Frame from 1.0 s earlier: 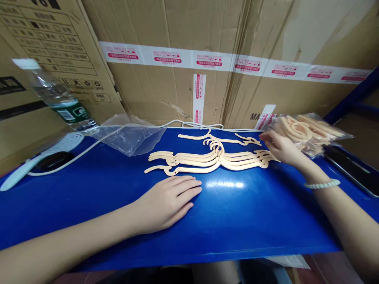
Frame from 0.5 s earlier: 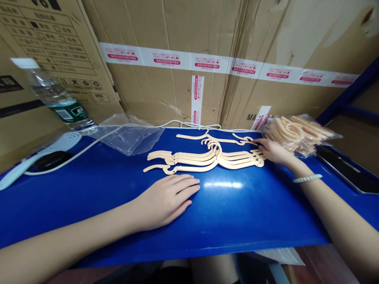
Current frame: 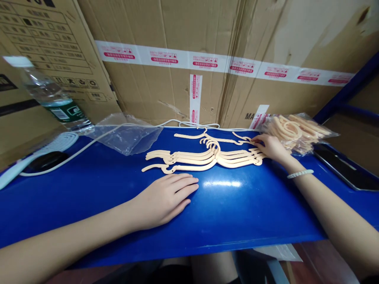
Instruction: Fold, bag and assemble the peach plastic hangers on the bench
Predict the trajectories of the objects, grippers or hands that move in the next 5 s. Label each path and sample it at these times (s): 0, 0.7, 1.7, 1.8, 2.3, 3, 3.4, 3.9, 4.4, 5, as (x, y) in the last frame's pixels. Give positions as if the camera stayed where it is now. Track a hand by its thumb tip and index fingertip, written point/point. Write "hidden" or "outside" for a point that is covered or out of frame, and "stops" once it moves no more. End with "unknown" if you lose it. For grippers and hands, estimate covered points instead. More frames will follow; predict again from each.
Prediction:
peach plastic hanger body: (205, 135) (205, 135) (205, 135) (209, 135) (222, 118) (211, 144) (210, 149) (206, 140) (216, 122) (216, 162)
small peach hanger end piece: (243, 139) (213, 143) (162, 152) (161, 151) (157, 146) (160, 148) (161, 148) (144, 146) (148, 141) (155, 174)
left hand: (190, 199)/(200, 188) (198, 201)/(211, 176) (181, 162)/(170, 159) (179, 158)/(168, 152) (176, 153)/(172, 152) (174, 148)/(172, 154) (175, 151)/(171, 158) (167, 147)/(161, 153) (189, 190)/(195, 185) (195, 216)/(199, 190)
right hand: (256, 143)/(251, 142) (230, 145)/(234, 149) (234, 144)/(231, 146) (234, 142)/(234, 144) (251, 140)/(252, 137) (249, 150)/(247, 150) (248, 152)/(247, 151) (242, 159)/(242, 159) (249, 153)/(246, 151) (253, 170)/(251, 170)

